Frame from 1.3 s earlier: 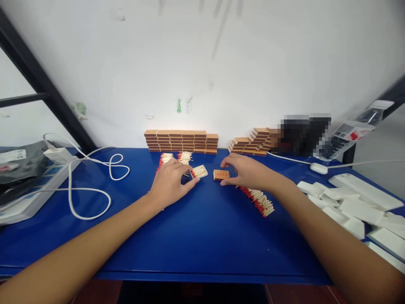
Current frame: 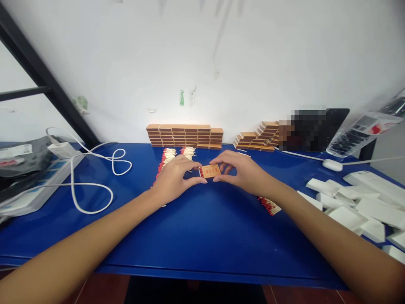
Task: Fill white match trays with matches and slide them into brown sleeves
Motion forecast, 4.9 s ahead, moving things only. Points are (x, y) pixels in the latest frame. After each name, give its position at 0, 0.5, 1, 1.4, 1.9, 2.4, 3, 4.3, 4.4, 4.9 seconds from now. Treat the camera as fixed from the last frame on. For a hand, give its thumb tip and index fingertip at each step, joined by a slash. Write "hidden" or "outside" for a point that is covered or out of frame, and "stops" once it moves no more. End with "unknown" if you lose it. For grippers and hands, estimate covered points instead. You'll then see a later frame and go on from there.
brown matchbox sleeve: (211, 171) (207, 173) (217, 127) stops
left hand: (207, 182)/(202, 169) (209, 189)/(203, 168) (202, 172)/(201, 167) (201, 173)/(201, 171) (204, 176)/(204, 173) (205, 178)/(204, 175) (212, 196)/(215, 176) (209, 199)/(208, 184) (208, 197)/(207, 186) (210, 193)/(207, 182)
right hand: (213, 179)/(210, 168) (212, 178)/(205, 170) (221, 132)/(223, 129) (221, 129)/(224, 129) (305, 144)/(312, 146) unknown

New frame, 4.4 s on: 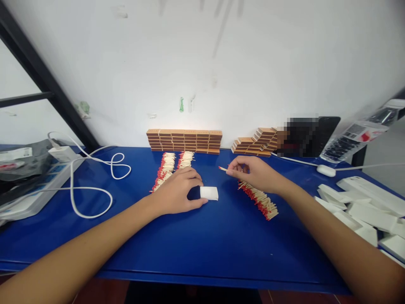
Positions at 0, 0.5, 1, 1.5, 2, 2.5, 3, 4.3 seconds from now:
red-tipped match: hidden hidden hidden (234, 176) (222, 179) (210, 189) (211, 191) hidden
right hand: (225, 171)/(230, 175) (213, 190)/(215, 193) (238, 169)/(240, 171) (237, 175)/(241, 178) (226, 179)/(229, 182) (219, 188)/(218, 190) (218, 186)/(219, 188) (229, 173)/(239, 177)

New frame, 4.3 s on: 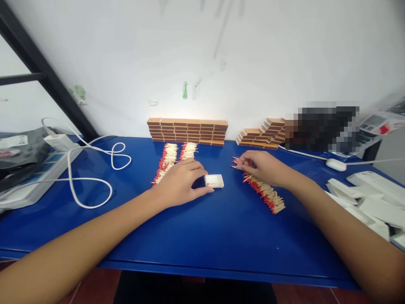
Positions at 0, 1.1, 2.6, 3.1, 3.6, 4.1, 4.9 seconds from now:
red-tipped match: hidden hidden (234, 167) (216, 182) hidden hidden hidden
right hand: (233, 166)/(243, 170) (243, 161)/(244, 164) (234, 165)/(241, 172) (221, 179)/(222, 185) (242, 162)/(244, 165) (240, 166)/(243, 169) (238, 165)/(242, 170)

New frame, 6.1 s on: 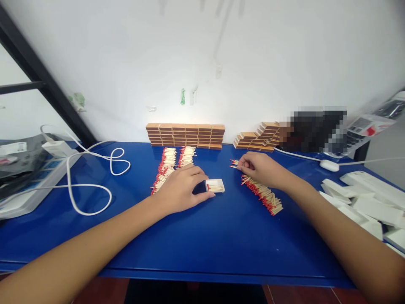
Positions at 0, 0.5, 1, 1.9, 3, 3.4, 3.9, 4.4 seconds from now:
red-tipped match: (236, 166) (216, 179) (215, 183) hidden hidden hidden hidden hidden
red-tipped match: hidden hidden hidden hidden hidden (237, 162) (237, 165) (215, 183)
right hand: (239, 167)/(242, 171) (224, 177)/(225, 181) (216, 183)/(216, 186) (234, 166)/(239, 170) (239, 162)/(239, 164) (241, 164)/(241, 165) (238, 165)/(241, 168) (219, 183)/(219, 186)

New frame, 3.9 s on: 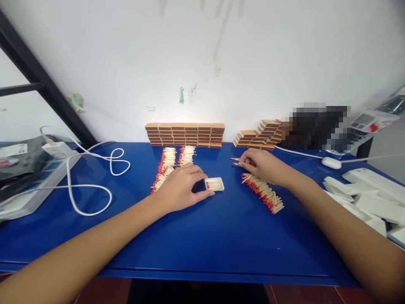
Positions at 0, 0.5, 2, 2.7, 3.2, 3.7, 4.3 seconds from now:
red-tipped match: (237, 164) (215, 182) hidden hidden hidden hidden hidden
red-tipped match: hidden hidden (239, 159) (238, 162) (237, 164) (215, 181) (215, 182)
right hand: (239, 163)/(242, 167) (219, 182)/(220, 184) (222, 180)/(222, 184) (232, 165)/(232, 166) (241, 161)/(244, 165) (222, 179)/(222, 184) (218, 181)/(219, 184)

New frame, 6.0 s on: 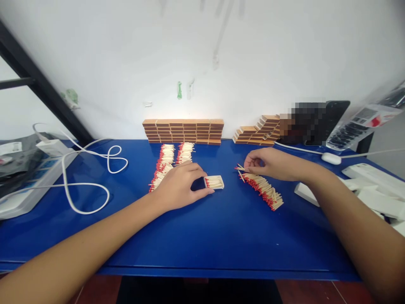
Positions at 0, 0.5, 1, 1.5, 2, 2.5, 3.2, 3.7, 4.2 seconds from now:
red-tipped match: (242, 169) (229, 173) (214, 180) (214, 182) hidden hidden hidden hidden hidden
red-tipped match: hidden hidden hidden hidden (237, 165) (229, 169) hidden hidden hidden
right hand: (242, 172)/(248, 173) (231, 174)/(235, 177) (219, 180)/(222, 183) (219, 181)/(224, 184) (233, 166)/(243, 172) (231, 171)/(236, 175) (234, 162)/(238, 166) (236, 176)/(246, 179) (239, 171)/(248, 175)

